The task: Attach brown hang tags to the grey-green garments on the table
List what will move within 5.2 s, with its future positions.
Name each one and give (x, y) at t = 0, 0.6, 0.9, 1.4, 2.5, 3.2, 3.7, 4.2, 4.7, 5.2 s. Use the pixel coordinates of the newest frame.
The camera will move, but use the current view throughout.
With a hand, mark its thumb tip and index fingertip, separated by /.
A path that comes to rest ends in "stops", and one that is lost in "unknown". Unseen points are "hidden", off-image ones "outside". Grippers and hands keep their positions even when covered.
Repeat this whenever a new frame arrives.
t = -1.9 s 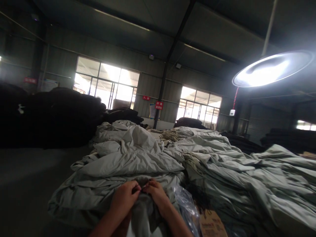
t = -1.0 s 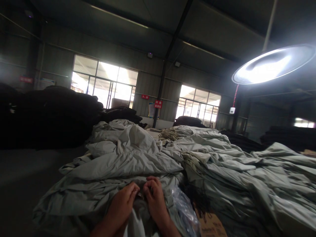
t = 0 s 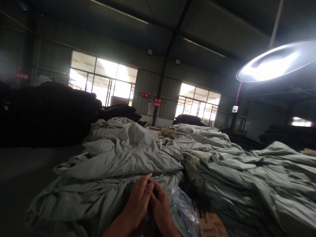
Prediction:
brown hang tag set: hidden (138, 223) (136, 227) (138, 225) (138, 226) (146, 218) (142, 220) (143, 220) (143, 219) (145, 219)
grey-green garment: (147, 224) (151, 226) (152, 225) (153, 223) (151, 225) (158, 227) (157, 229) (157, 230) (157, 228) (160, 232)
left hand: (151, 184)/(152, 177) (149, 186)/(147, 190) (150, 184)/(148, 189) (151, 185)/(149, 191) (143, 192)/(149, 191) (153, 184)/(158, 187) (152, 185)/(154, 188) (149, 185)/(150, 187) (149, 183)/(152, 187) (144, 179)/(148, 184)
right hand: (147, 187)/(145, 190) (155, 184)/(155, 182) (155, 184)/(155, 184) (156, 185)/(155, 180) (150, 193)/(149, 198) (157, 188)/(156, 192) (156, 187)/(155, 187) (154, 186)/(154, 190) (155, 185)/(154, 192) (153, 187)/(154, 190)

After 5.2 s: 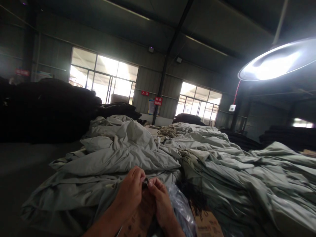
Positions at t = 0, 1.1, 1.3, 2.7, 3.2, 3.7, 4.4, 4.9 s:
brown hang tag set: (140, 215) (130, 216) (127, 216) hidden hidden (154, 192) (150, 199) (152, 200)
grey-green garment: (155, 228) (147, 225) (147, 225) outside outside outside outside outside
left hand: (141, 176)/(144, 181) (140, 173)/(131, 181) (138, 173)/(129, 182) (121, 204)/(131, 207) (120, 199)/(130, 198) (131, 203)/(138, 202) (115, 217)/(127, 215) outside
right hand: (149, 184)/(150, 187) (143, 188)/(146, 185) (137, 198)/(142, 185) unknown

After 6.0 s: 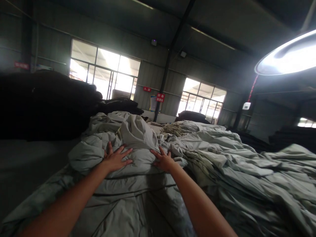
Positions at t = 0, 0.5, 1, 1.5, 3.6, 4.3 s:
grey-green garment: (137, 158) (126, 163) stops
grey-green garment: (133, 211) outside outside outside hidden hidden
left hand: (132, 160)/(131, 149) (145, 234)/(151, 213) (139, 231)/(144, 226) outside (212, 234)/(208, 230) outside/(206, 230)
right hand: (155, 165)/(152, 150) (184, 197)/(176, 183) outside outside/(151, 236) outside outside

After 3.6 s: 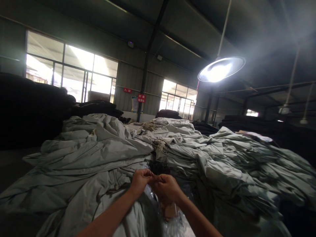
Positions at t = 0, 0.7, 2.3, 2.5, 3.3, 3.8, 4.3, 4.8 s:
brown hang tag set: (158, 194) (138, 196) (122, 220) (122, 221) (121, 218) (118, 215) (115, 212) (114, 210)
grey-green garment: (123, 217) (123, 217) (94, 224) (93, 224) (93, 223) (89, 221) (86, 218) (85, 215)
left hand: (154, 178)/(154, 178) (142, 170)/(142, 169) (113, 182)/(116, 185) (115, 181)/(116, 185) (112, 188)/(118, 188) (113, 179)/(113, 174) (111, 175)/(107, 174) (113, 177)/(108, 172)
right hand: (157, 184)/(156, 184) (150, 179)/(151, 182) (120, 192)/(119, 195) (121, 193)/(119, 197) (123, 186)/(121, 179) (121, 179)/(119, 182) (118, 179)/(114, 178) (112, 178)/(114, 177)

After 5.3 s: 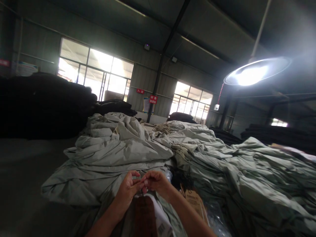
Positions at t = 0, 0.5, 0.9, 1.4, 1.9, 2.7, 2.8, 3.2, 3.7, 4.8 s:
grey-green garment: (128, 221) (130, 217) (131, 219) (129, 220) (135, 214) stops
left hand: (146, 181)/(140, 177) (143, 173)/(146, 190) (142, 178)/(143, 189) (139, 180)/(135, 186) (139, 180)/(140, 183) (139, 181)/(138, 184) (138, 181)/(136, 184) (138, 183)/(137, 184) (136, 182)/(137, 184) (137, 181)/(142, 182)
right hand: (143, 182)/(142, 183) (144, 176)/(142, 180) (142, 178)/(138, 183) (136, 180)/(135, 184) (139, 176)/(140, 184) (140, 179)/(141, 183) (137, 182)/(140, 184) (140, 182)/(141, 186) (140, 183)/(138, 183) (140, 183)/(140, 186)

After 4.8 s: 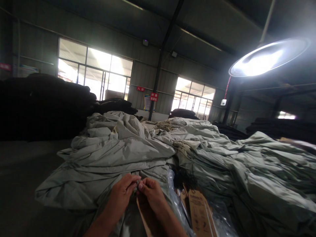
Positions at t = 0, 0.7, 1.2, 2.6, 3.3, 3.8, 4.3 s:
brown hang tag set: (149, 217) (149, 219) (149, 220) (139, 216) (135, 161) (148, 178) (148, 178)
grey-green garment: (132, 220) (132, 221) (133, 222) (118, 228) (118, 228) (144, 220) (144, 221)
left hand: (136, 183)/(141, 184) (137, 183)/(135, 185) (136, 183)/(137, 187) (131, 180)/(123, 193) (122, 169)/(126, 167) (127, 180)/(130, 177) (122, 208)/(131, 204)
right hand: (138, 185)/(139, 188) (139, 184)/(140, 187) (139, 184)/(140, 187) (143, 193)/(144, 185) (142, 170)/(145, 178) (168, 201)/(166, 192) (177, 221)/(166, 205)

